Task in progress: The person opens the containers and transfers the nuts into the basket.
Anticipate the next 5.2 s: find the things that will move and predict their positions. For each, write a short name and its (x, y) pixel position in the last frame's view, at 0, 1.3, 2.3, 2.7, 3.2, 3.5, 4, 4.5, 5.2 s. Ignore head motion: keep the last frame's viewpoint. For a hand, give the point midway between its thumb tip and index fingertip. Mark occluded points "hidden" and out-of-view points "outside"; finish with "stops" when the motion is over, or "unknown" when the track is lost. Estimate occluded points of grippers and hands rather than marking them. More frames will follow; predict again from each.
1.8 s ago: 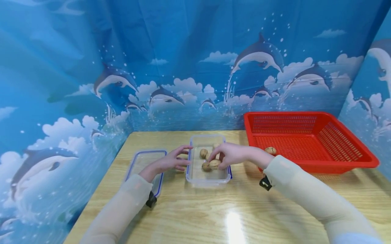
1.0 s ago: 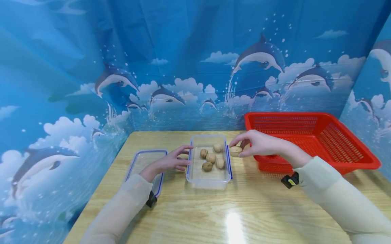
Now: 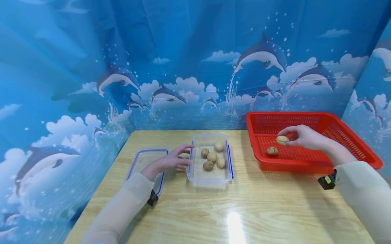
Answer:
pale oval walnut: (282, 140) (284, 153) stops
dark brown walnut: (208, 165) (208, 165) (208, 165) (208, 165) (208, 165) (208, 165) (208, 167) (208, 166) (212, 155)
right hand: (281, 142) (282, 152) (249, 142) (222, 151) (206, 161) (206, 164) (205, 169) (205, 168) (209, 156)

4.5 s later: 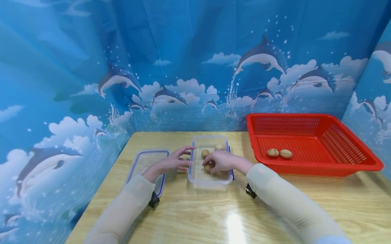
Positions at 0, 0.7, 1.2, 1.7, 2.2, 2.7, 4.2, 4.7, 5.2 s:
dark brown walnut: (208, 167) (213, 156) (230, 138) (259, 133) (286, 136) (301, 140) (297, 155) stops
right hand: (206, 170) (210, 157) (227, 140) (256, 136) (283, 139) (300, 143) (294, 155) (289, 143) (250, 139)

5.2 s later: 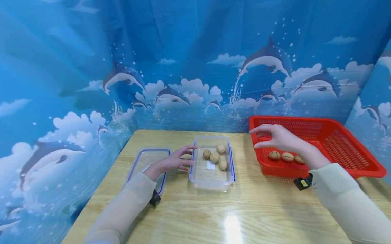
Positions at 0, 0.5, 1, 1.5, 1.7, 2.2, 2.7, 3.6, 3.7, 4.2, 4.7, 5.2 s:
light tan walnut: (223, 165) (223, 165) (223, 165) (223, 166) (221, 167) (218, 166) (219, 157) (267, 138) (274, 138) (303, 140) (317, 150) (315, 155)
right hand: (253, 140) (226, 152) (219, 161) (221, 166) (220, 168) (217, 169) (216, 160) (263, 141) (270, 141) (300, 141) (314, 152) (312, 156)

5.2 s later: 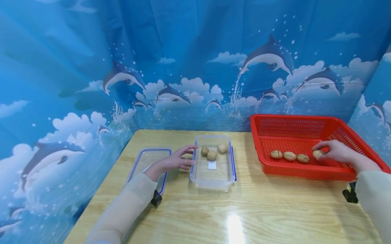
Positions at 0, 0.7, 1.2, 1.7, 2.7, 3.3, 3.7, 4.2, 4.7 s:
right hand: (315, 155) (313, 160) (302, 144) (260, 137) (210, 152) (208, 159) (207, 161) (206, 158) (209, 153)

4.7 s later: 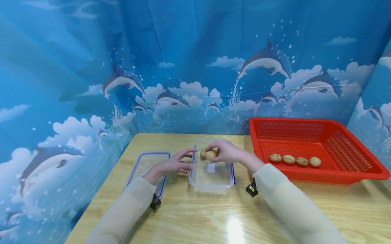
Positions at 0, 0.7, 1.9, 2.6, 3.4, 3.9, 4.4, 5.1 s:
round tan walnut: (211, 155) (243, 141) (283, 142) (282, 148) (281, 152) stops
right hand: (208, 156) (241, 143) (280, 145) (278, 150) (278, 152) (274, 140) (249, 135) (213, 145)

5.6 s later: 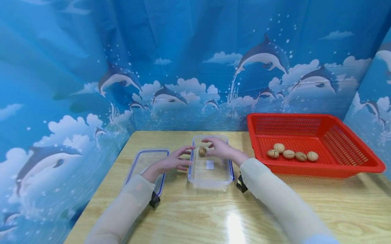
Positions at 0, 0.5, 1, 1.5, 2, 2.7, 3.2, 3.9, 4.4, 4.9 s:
small brown walnut: (202, 152) (202, 151) (204, 156) (205, 155) (206, 148) (220, 148) (246, 137) (289, 133) (297, 138) (296, 145)
right hand: (203, 147) (201, 152) (202, 157) (203, 156) (204, 149) (218, 148) (245, 139) (285, 134) (295, 140) (293, 147)

